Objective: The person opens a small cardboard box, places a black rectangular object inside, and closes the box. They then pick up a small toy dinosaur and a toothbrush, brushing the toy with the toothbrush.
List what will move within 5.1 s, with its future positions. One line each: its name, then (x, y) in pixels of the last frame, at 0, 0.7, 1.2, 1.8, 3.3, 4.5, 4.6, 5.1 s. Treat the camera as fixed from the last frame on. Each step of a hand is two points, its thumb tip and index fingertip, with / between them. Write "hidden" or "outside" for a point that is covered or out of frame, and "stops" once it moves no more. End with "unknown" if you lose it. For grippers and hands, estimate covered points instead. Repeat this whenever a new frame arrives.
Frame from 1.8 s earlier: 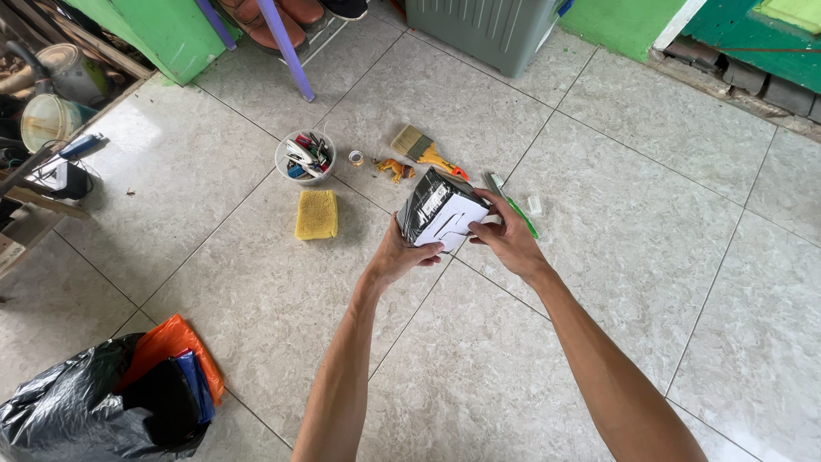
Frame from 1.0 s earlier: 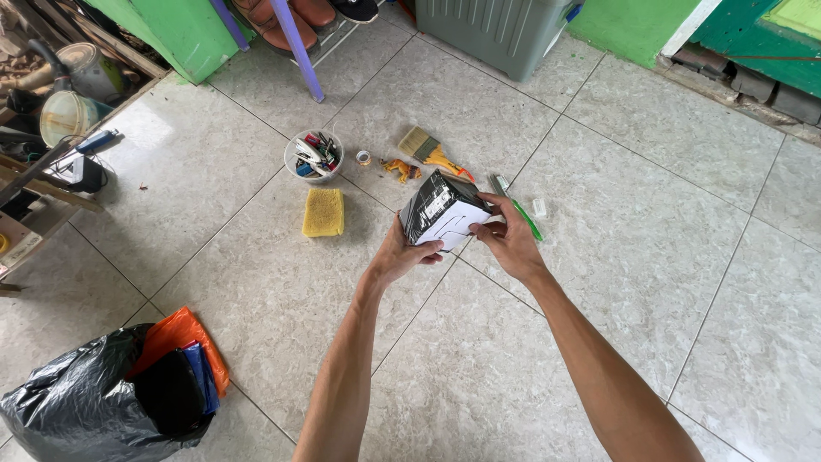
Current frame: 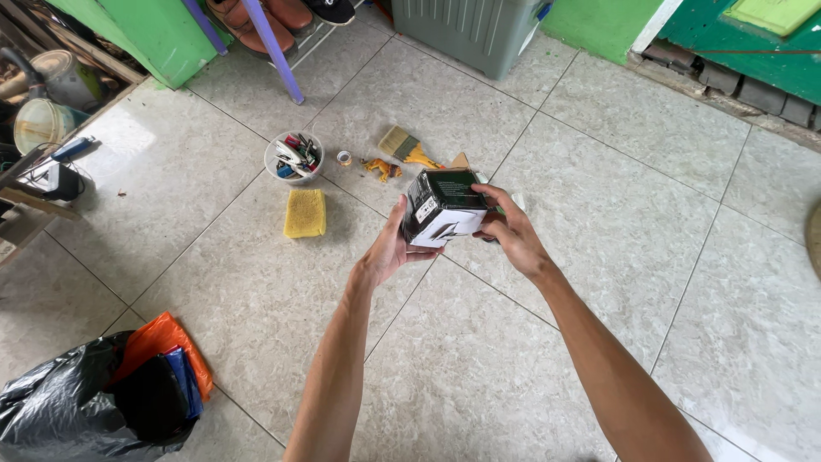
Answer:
small black cardboard box: (444, 208) (429, 203) (459, 228) (457, 246) (439, 240) (441, 238) (443, 241) (456, 240)
black and red battery pack: hidden hidden hidden hidden (432, 229) (442, 218) (453, 220) (509, 235)
left hand: (399, 196)/(437, 212) (388, 192)/(427, 193) (450, 266)/(430, 201) (449, 281)/(432, 216) (433, 287)/(423, 222) (440, 277)/(426, 220) (440, 279)/(432, 221) (445, 268)/(454, 248)
right hand: (483, 225)/(475, 188) (460, 243)/(447, 201) (474, 233)/(466, 229) (486, 249)/(494, 239) (452, 242)/(454, 208) (454, 233)/(472, 211) (466, 233)/(479, 215) (526, 236)/(530, 239)

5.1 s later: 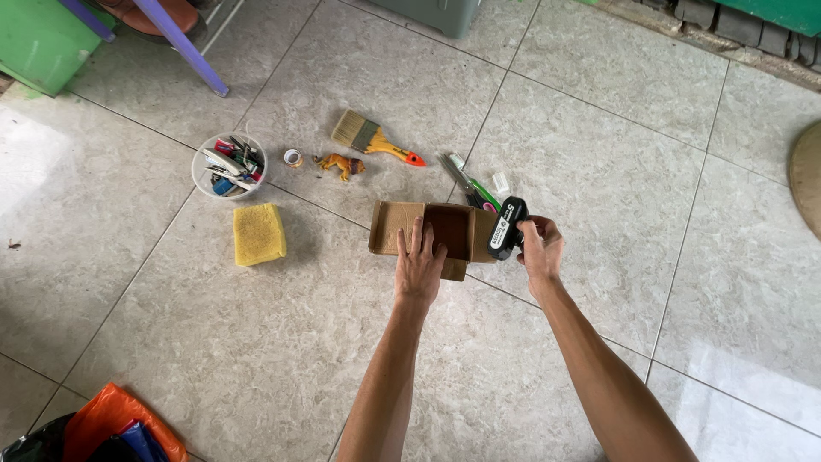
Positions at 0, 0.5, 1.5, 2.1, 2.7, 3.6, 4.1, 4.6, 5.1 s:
small black cardboard box: (443, 234) (433, 207) (447, 216) (430, 235) (417, 236) (402, 263) (382, 224) (338, 233) (333, 233)
black and red battery pack: (508, 228) (505, 253) stops
left hand: (436, 266)/(442, 243) (429, 237)/(438, 219) (430, 219)/(400, 187) (413, 233)/(396, 200) (415, 256)/(379, 203) (324, 228)/(339, 225) (311, 237)/(326, 241) (284, 244)/(276, 232) (280, 261)/(268, 244)
right hand: (522, 222)/(524, 224) (502, 248)/(525, 234) (458, 215)/(477, 180) (448, 228)/(456, 186) (422, 227)/(432, 187) (406, 240)/(399, 223) (453, 178)/(411, 192) (358, 240)/(359, 203) (346, 243)/(351, 195)

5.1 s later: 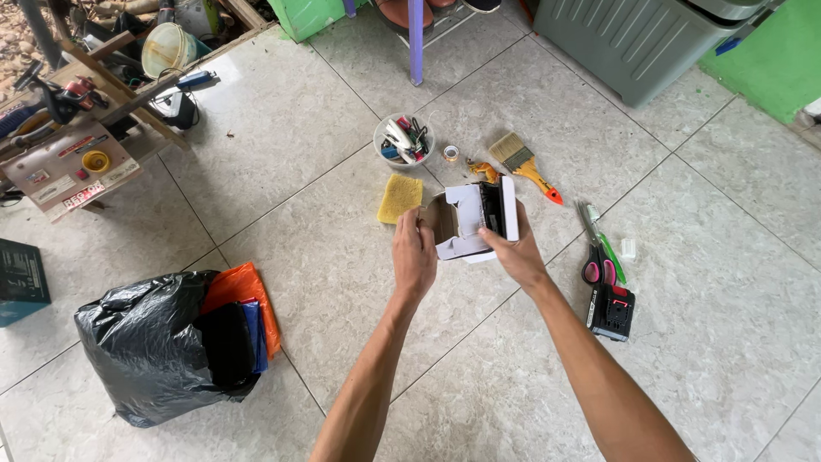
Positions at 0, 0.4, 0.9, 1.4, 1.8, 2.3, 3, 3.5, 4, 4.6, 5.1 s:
small black cardboard box: (472, 221) (494, 221) (501, 233) (486, 221) (482, 219) (473, 221) (458, 223) (460, 212) (473, 212) (467, 219) (474, 211)
left hand: (422, 223)/(420, 206) (456, 232)/(453, 211) (463, 266)/(450, 224) (442, 235)/(447, 218) (441, 228)/(437, 208) (422, 233)/(440, 206) (443, 246)/(443, 232) (454, 243)/(442, 212) (460, 219)/(459, 195) (457, 225)/(431, 206) (453, 216)/(439, 198)
right hand: (479, 233)/(498, 197) (490, 219)/(518, 196) (505, 230)/(513, 211) (481, 245)/(524, 212) (491, 246)/(516, 210) (497, 242)/(527, 215) (471, 243)/(491, 215) (476, 236)/(498, 204) (489, 225)/(507, 193) (479, 231)/(500, 187) (482, 224)/(501, 183)

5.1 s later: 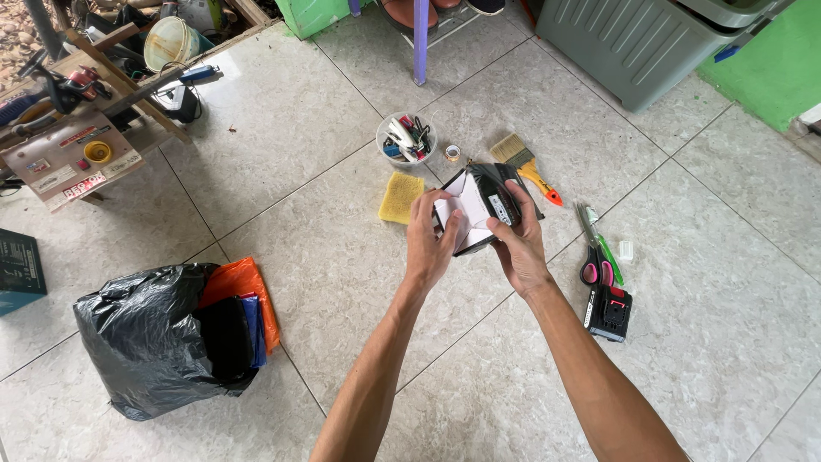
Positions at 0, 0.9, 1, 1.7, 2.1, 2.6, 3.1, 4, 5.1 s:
small black cardboard box: (480, 208) (497, 218) (497, 223) (531, 250) (510, 252) (519, 252) (511, 244) (522, 247) (519, 246)
black and red battery pack: (609, 313) (609, 313) (609, 313) (609, 313) (609, 313) (609, 313) (603, 309) (548, 220) (506, 252)
left hand: (459, 213)/(445, 195) (470, 216)/(465, 209) (464, 219)/(472, 219) (511, 245)/(490, 226) (484, 249)/(497, 232) (507, 296)/(508, 223) (522, 296)/(541, 238) (502, 254)/(480, 214) (479, 247)/(472, 247)
right hand: (489, 221)/(507, 182) (499, 227)/(553, 182) (519, 234)/(576, 190) (518, 262)/(525, 233) (516, 275)/(543, 239) (511, 304)/(547, 247) (567, 313)/(626, 289) (530, 229)/(560, 202) (515, 271)/(515, 229)

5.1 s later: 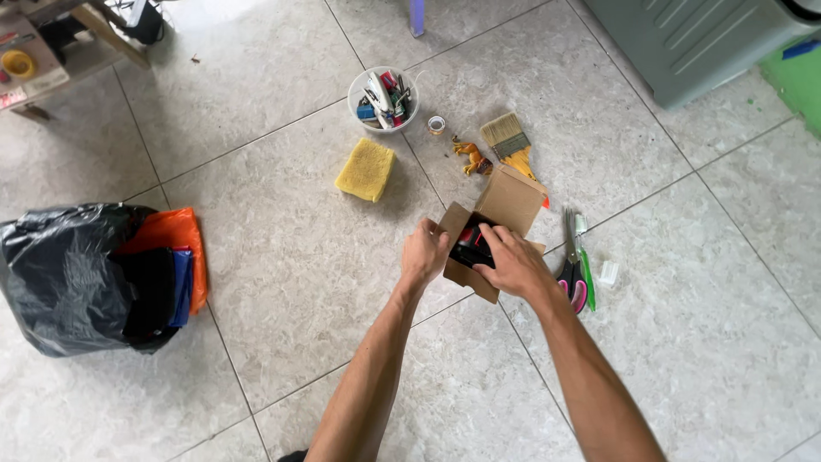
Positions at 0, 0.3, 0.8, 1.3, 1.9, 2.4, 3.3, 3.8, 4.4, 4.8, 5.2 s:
small black cardboard box: (488, 241) (491, 242) (490, 246) (415, 228) (287, 229) (277, 225) stops
black and red battery pack: (472, 245) (475, 247) (487, 253) (410, 238) (287, 242) stops
green and white toothbrush: (585, 263) (585, 263) (585, 263) (585, 263) (585, 263) (585, 263) (585, 263) (585, 263) (599, 254) (608, 261) (572, 269)
left hand: (444, 235)/(439, 233) (456, 241)/(440, 232) (452, 251)/(450, 248) (377, 249)/(373, 236) (251, 261)/(260, 255) (247, 276)/(210, 242) (443, 278)/(455, 252) (502, 300)/(520, 272) (525, 300)/(539, 267) (571, 244)/(565, 230) (585, 207)/(584, 207)
right hand: (475, 269)/(485, 223) (474, 268)/(481, 233) (528, 254)/(520, 253) (446, 233)/(441, 234) (301, 236)/(305, 223) (313, 242)/(322, 220) (495, 272)/(498, 247) (585, 278)/(590, 264) (586, 281)/(604, 262) (600, 283)/(608, 272) (568, 289)/(571, 282)

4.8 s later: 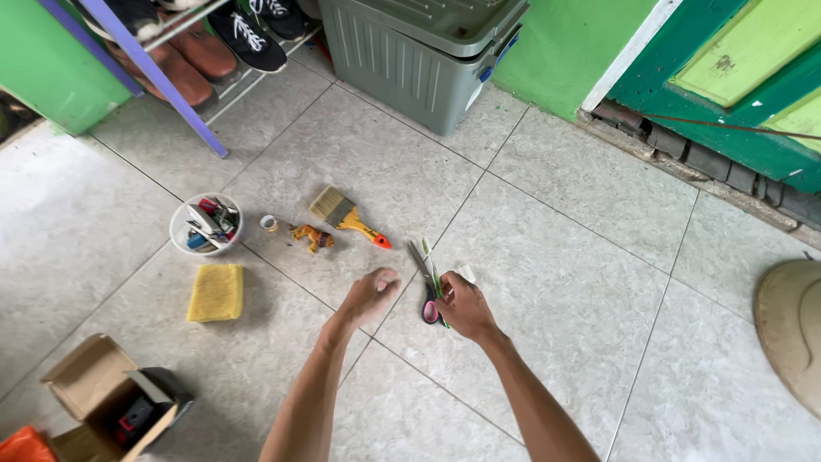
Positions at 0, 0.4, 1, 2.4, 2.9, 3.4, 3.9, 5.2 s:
green and white toothbrush: (435, 280) (397, 305) (327, 302) (353, 270) (390, 306) (407, 329) (395, 342) (404, 342)
small orange toy dinosaur: (312, 236) (312, 236) (312, 236) (328, 278) (378, 272) (408, 284) (389, 301) (401, 297)
left hand: (402, 280)/(397, 270) (376, 254)/(383, 251) (316, 265)/(315, 255) (318, 279)/(321, 285) (379, 275)/(383, 282) (411, 287)/(415, 293) (389, 300)/(400, 306) (403, 301)/(406, 306)
right hand: (438, 301)/(441, 289) (401, 323)/(403, 316) (317, 298)/(327, 306) (335, 282)/(342, 269) (384, 317)/(388, 308) (404, 326)/(401, 327) (395, 333)/(390, 343) (396, 355)/(407, 350)

